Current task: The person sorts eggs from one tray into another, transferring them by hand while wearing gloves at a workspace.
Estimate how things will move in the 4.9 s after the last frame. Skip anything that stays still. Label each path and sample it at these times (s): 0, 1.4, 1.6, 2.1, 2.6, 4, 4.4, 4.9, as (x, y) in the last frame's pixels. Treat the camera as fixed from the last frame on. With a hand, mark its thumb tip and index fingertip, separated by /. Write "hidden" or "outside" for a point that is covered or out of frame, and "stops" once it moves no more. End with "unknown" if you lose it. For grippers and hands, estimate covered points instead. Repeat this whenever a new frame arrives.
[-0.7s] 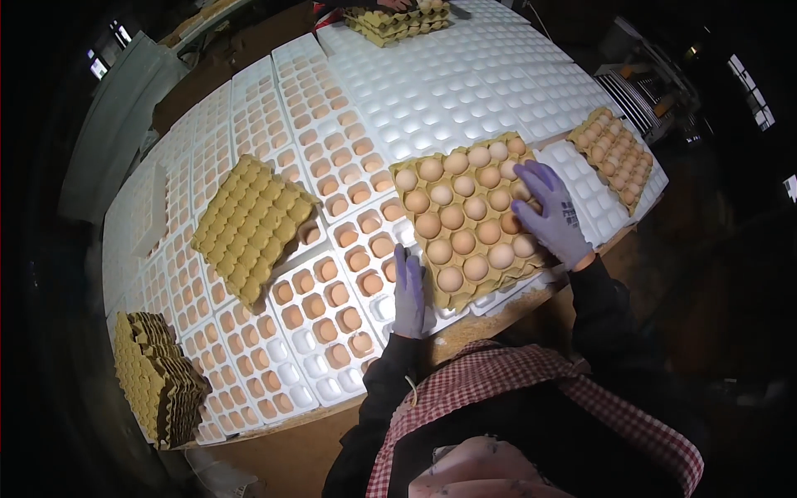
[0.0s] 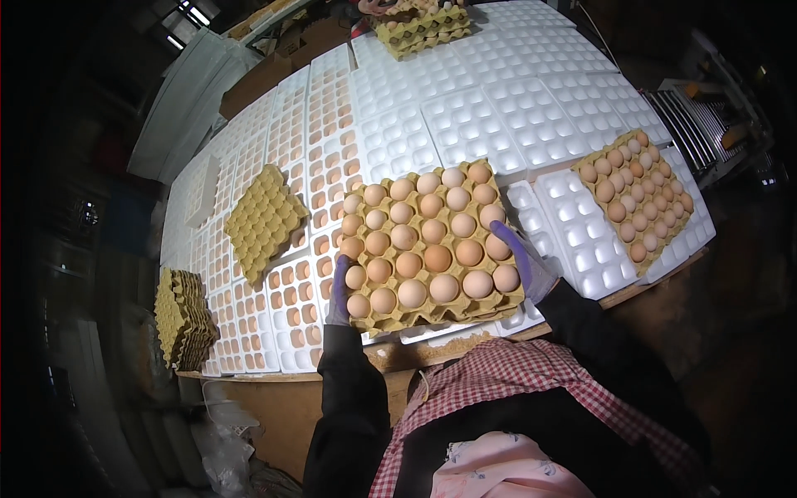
yellow cardboard egg tray: (427, 247) (499, 231) stops
handful of brown eggs: (371, 303) (479, 300) (446, 266) (369, 327) hidden hidden (357, 325) (357, 325)
handful of brown eggs: hidden (525, 234) (514, 229) (417, 311) stops
handful of brown eggs: hidden hidden hidden hidden hidden (357, 248) (353, 249) (377, 156)
handful of brown eggs: hidden hidden hidden hidden hidden (401, 239) (392, 218) hidden
handful of brown eggs: (362, 199) (433, 193) stops
left hand: (347, 261)/(356, 246) (485, 306)/(484, 273) (468, 269)/(468, 246) (397, 322)/(378, 309) (384, 264)/(374, 250) (382, 254)/(362, 239) (361, 248)/(345, 238) (381, 161)/(370, 154)
right hand: (500, 243)/(489, 216) (522, 236)/(509, 219) (507, 235)/(493, 204) (426, 322)/(417, 310) (401, 279)/(389, 264) (411, 251)/(398, 231) (383, 214)/(377, 201) (397, 205)/(395, 194)

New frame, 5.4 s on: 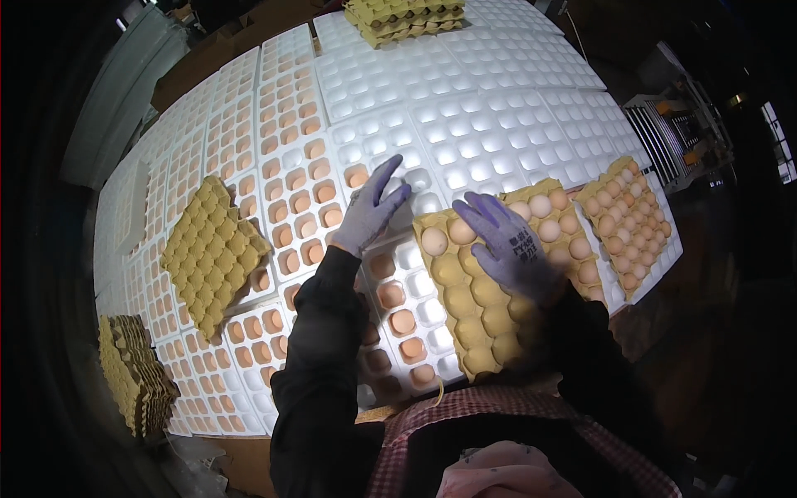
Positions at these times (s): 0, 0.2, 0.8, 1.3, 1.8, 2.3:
handful of brown eggs: (447, 237) (445, 237) (486, 203) (419, 316) (301, 448) (263, 432)
handful of brown eggs: (549, 202) (549, 202) (573, 187) (514, 191) (286, 381) (258, 358)
left hand: (401, 199)/(392, 167) (432, 260)/(431, 223) (494, 222)/(497, 193) (449, 310)/(423, 286) (313, 420)/(292, 424) (289, 422)/(267, 416)
right hand: (459, 259)/(441, 224) (465, 246)/(449, 208) (572, 190)/(557, 162) (515, 225)/(497, 196) (290, 401)/(266, 390) (263, 378)/(252, 365)

